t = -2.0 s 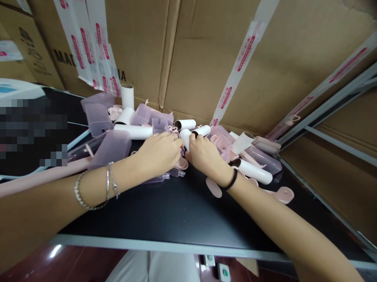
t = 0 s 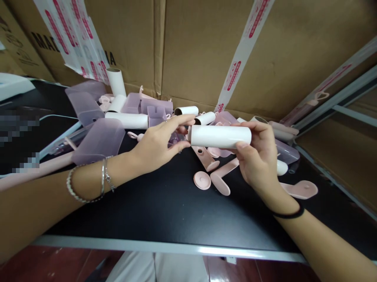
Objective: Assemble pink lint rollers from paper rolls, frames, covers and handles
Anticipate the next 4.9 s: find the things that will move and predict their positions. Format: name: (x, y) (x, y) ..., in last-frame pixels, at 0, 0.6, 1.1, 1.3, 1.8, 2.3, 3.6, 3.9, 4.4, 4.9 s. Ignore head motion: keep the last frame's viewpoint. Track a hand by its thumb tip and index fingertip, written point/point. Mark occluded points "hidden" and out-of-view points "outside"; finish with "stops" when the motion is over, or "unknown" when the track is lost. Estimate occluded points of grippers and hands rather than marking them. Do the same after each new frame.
white paper roll: (220, 136) (221, 140) (220, 152) (221, 152) (257, 140) (229, 156) (234, 140) (227, 144) (231, 144) (240, 140)
round pink end cap: (189, 136) (192, 139) (198, 157) (200, 159) hidden hidden hidden hidden hidden hidden
round pink end cap: (202, 180) (202, 180) (202, 180) (202, 180) (202, 180) (193, 143) (189, 139) stops
left hand: (186, 142)/(193, 118) (191, 141)/(194, 122) (200, 169)/(221, 167) (201, 175)/(219, 178) (200, 196)/(204, 165) (193, 155)/(197, 125) (199, 157)/(196, 120) (198, 153)/(204, 121) stops
right hand: (236, 142)/(241, 128) (237, 141)/(233, 129) (238, 141)/(225, 139) (246, 145)/(229, 140) (286, 112)/(253, 122) (225, 169)/(218, 138) (238, 149)/(247, 128) (234, 153)/(242, 131) (234, 153)/(245, 132) (246, 147)/(256, 129)

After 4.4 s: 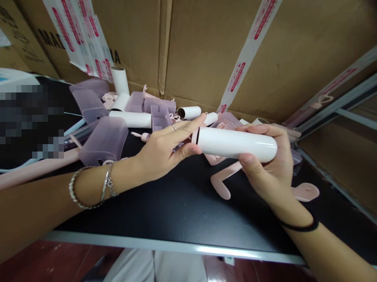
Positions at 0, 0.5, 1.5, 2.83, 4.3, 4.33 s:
white paper roll: (236, 144) (245, 140) (202, 168) (204, 148) (187, 148) (188, 149)
pink roller frame: (228, 172) (228, 172) (228, 172) (253, 153) (202, 150) (202, 150)
left hand: (204, 152)/(211, 119) (206, 151)/(209, 119) (173, 117)/(201, 139) (212, 170)/(210, 137) (197, 133)/(192, 125) (197, 133)/(192, 125)
right hand: (239, 153)/(251, 133) (252, 148)/(262, 129) (204, 202)/(217, 154) (242, 146)/(240, 132) (192, 168)/(207, 135) (191, 168)/(206, 135)

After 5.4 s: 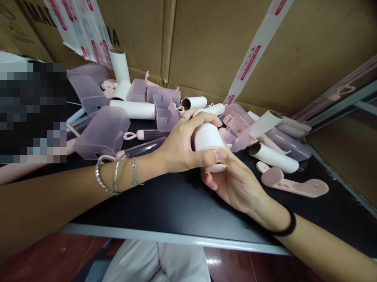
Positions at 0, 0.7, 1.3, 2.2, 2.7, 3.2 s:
white paper roll: (209, 143) (193, 124) (193, 122) (204, 129) (202, 122) (200, 126)
pink roller frame: (217, 166) (214, 122) (216, 120) (228, 128) (223, 123) (218, 127)
left hand: (227, 160)/(221, 128) (212, 137)/(208, 136) (211, 135)/(205, 133) (230, 146)/(218, 140) (223, 129)/(215, 141) (222, 129)/(216, 149)
right hand: (217, 151)/(208, 133) (203, 152)/(202, 149) (199, 156)/(197, 149) (198, 160)/(198, 158) (203, 161)/(196, 160) (203, 162)/(199, 164)

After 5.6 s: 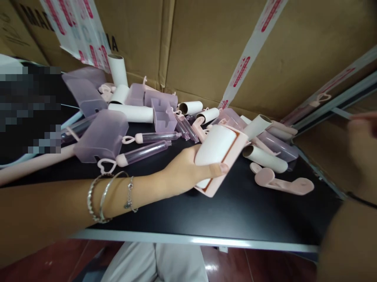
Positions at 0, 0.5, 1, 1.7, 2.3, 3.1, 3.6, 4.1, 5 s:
white paper roll: (214, 153) (205, 145) (197, 138) (193, 133) (194, 135) (196, 143) (203, 136) (215, 115) (225, 110)
pink roller frame: (228, 162) (218, 152) (210, 144) (207, 137) (208, 139) (208, 147) (217, 139) (228, 121) (239, 117)
clear purple handle with heart loop: (143, 153) (134, 158) (297, 78) (234, 148) (235, 151) (227, 155) (233, 147) (242, 133) (254, 132)
translucent purple cover: (164, 115) (164, 115) (164, 115) (164, 115) (164, 115) (164, 115) (164, 115) (167, 110) (227, 99)

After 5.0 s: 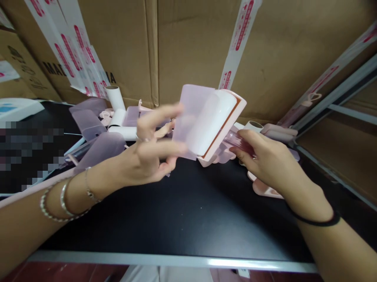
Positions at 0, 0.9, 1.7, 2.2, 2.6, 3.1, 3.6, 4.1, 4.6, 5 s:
white paper roll: (211, 124) (198, 150) (164, 134) (342, 109) hidden hidden hidden hidden hidden hidden
pink roller frame: (226, 128) (215, 145) (177, 120) (348, 99) (298, 133) (288, 135) (282, 136) stops
clear purple handle with heart loop: (240, 143) (231, 152) (209, 98) outside (338, 118) (319, 114) (304, 118) stops
translucent purple cover: (194, 122) (181, 140) (158, 136) (353, 112) (297, 141) (286, 141) (282, 143) stops
white paper roll: (252, 128) (252, 128) (252, 128) (252, 128) (252, 128) (252, 128) (252, 128) (246, 133) (263, 136) (212, 168)
left hand: (184, 162)/(192, 133) (192, 151)/(168, 112) (183, 146)/(180, 140) (198, 193)/(201, 153) (195, 194)/(201, 163) (196, 196)/(205, 171) (198, 198)/(206, 174) (198, 203)/(211, 193) (176, 148)/(183, 148) (172, 144)/(175, 140)
right hand: (233, 148)/(235, 144) (233, 154)/(230, 153) (227, 163)/(239, 133) (356, 102)/(367, 99) (304, 127)/(310, 126) (290, 129)/(295, 127) (298, 131)/(301, 129) (248, 136)/(249, 130) (280, 135)/(295, 113) (211, 175)/(222, 149)

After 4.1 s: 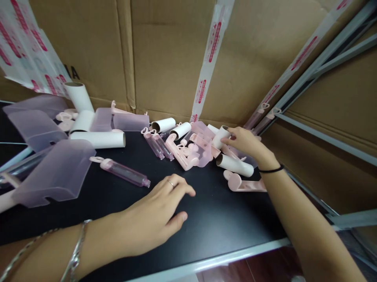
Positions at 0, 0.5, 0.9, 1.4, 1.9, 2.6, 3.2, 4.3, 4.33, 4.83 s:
white paper roll: (221, 137) (232, 143) (194, 172) (195, 173) (195, 173) (192, 171) (190, 172) (189, 170) (189, 170) (180, 168)
round pink end cap: (228, 175) (228, 175) (228, 175) (229, 176) (214, 172) (200, 156) (197, 161) (197, 157) (195, 156) (155, 174)
round pink end cap: hidden hidden hidden hidden hidden hidden hidden (215, 173) (214, 172) (208, 161)
left hand: (181, 210)/(194, 197) (157, 155)/(164, 154) (153, 151)/(155, 146) (154, 154)/(155, 150) (150, 145)/(150, 139) (131, 123)/(130, 119) (148, 141)/(150, 135) (185, 185)/(205, 166) (184, 183)/(202, 164) (173, 177)/(166, 166)
right hand: (222, 139)/(223, 134) (247, 141)/(256, 123) (193, 180)/(202, 154) (226, 168)/(235, 174) (215, 173)/(215, 174) (203, 170)/(191, 153) (198, 180)/(188, 155) (212, 165)/(209, 168) (212, 165)/(208, 167) (209, 155)/(210, 153)

